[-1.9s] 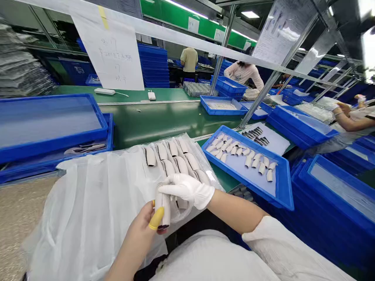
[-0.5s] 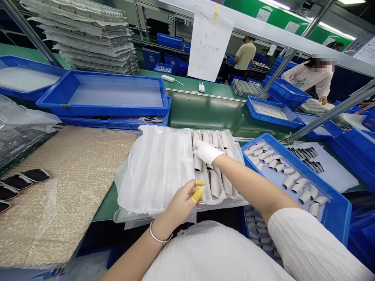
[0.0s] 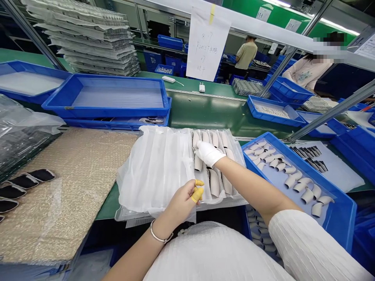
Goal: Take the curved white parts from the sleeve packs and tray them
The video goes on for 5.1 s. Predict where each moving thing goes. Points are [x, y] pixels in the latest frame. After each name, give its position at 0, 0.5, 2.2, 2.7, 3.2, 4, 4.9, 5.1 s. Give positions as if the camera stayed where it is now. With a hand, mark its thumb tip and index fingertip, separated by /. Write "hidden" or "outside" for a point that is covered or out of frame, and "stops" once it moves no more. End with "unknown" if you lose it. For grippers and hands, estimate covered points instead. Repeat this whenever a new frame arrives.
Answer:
curved white plastic part: hidden hidden hidden hidden [196, 180] [204, 184] stops
left hand: [202, 187]/[203, 187] [203, 188]/[204, 188] [206, 204]/[206, 196] unknown

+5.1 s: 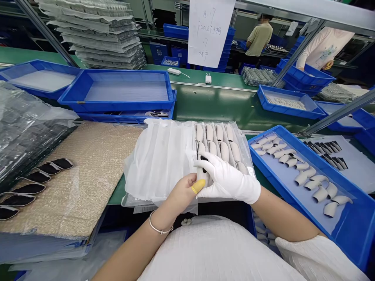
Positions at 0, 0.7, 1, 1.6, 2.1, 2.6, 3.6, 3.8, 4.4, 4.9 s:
left hand: [208, 177]/[204, 186] [194, 171]/[207, 180] [201, 178]/[208, 180] [205, 179]/[208, 180] [206, 179]/[211, 182] [212, 182]/[208, 187] [198, 172]/[207, 178] [199, 173]/[207, 179] [191, 168]/[202, 169] [191, 168]/[200, 167]
right hand: [197, 196]/[195, 164] [199, 202]/[196, 165] [207, 158]/[208, 145] [208, 160]/[210, 166] [207, 165]/[209, 167] [204, 164]/[210, 170] [201, 177]/[202, 152] [203, 167]/[201, 158] [211, 170]/[213, 163] [210, 176]/[206, 176]

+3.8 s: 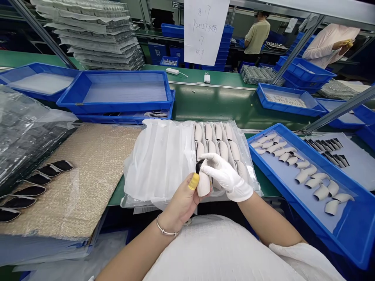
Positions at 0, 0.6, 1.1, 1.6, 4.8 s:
curved white plastic part: [203, 178] [198, 171] [197, 171] [206, 178] [202, 180]
left hand: [197, 173]/[205, 178] [189, 168]/[201, 169] [189, 168]/[198, 166] [195, 173]/[211, 181] [187, 172]/[185, 166]
right hand: [201, 167]/[199, 158] [209, 170]/[210, 163] [208, 176]/[204, 176] [217, 163]/[208, 158] unknown

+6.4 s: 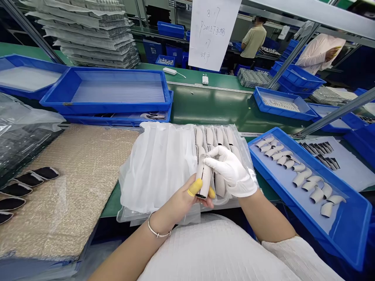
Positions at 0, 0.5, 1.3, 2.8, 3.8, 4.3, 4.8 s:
curved white plastic part: [203, 180] [201, 174] [204, 177] [204, 178] [203, 179] [208, 180] [196, 173]
left hand: [200, 177]/[211, 184] [199, 173]/[206, 191] [203, 176]/[210, 186] [194, 167]/[205, 173] [196, 173]/[211, 180] [206, 179]/[205, 179] [196, 175]/[189, 174]
right hand: [205, 158]/[208, 160] [202, 161]/[202, 150] [206, 156]/[209, 166] [200, 196]/[195, 164] [203, 205]/[205, 173] [209, 162]/[208, 160] [191, 165]/[197, 171]

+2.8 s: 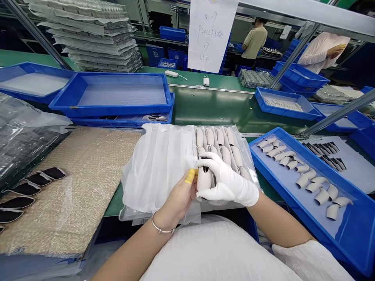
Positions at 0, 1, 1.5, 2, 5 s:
curved white plastic part: [204, 179] [203, 179] [208, 180] [197, 173] [189, 138]
blue tray of white parts: [309, 186] [309, 186] [309, 186] [309, 186] [305, 168]
left hand: [194, 167]/[204, 174] [196, 173]/[210, 180] [205, 179]/[205, 179] [196, 175]/[189, 175] unknown
right hand: [199, 195]/[195, 165] [202, 205]/[203, 172] [208, 162]/[208, 160] [190, 165]/[197, 171] [282, 188]/[280, 189]

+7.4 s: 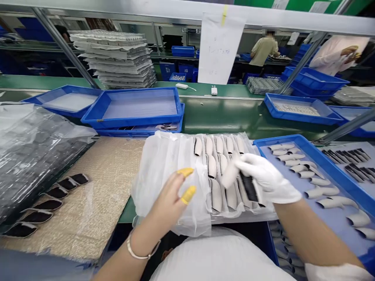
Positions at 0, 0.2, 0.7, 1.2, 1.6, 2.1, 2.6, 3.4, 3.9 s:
curved white plastic part: [233, 176] [217, 182] [217, 185] [218, 190] [217, 191] [212, 184] [211, 187] [215, 188] [214, 188]
left hand: [191, 187]/[190, 172] [216, 190]/[211, 171] [216, 187]/[221, 185] [220, 193]/[224, 193] [225, 194]/[220, 202] [221, 191]/[217, 186] [203, 182]/[219, 196] [209, 187]/[216, 188] [208, 184]/[216, 186]
right hand: [237, 162]/[242, 174] [215, 167]/[222, 174] [224, 180]/[219, 173] [221, 184]/[219, 178] [219, 185]/[218, 179] [206, 205]/[204, 175] [209, 218]/[209, 175] [227, 156]/[228, 147] [216, 173]/[215, 180]

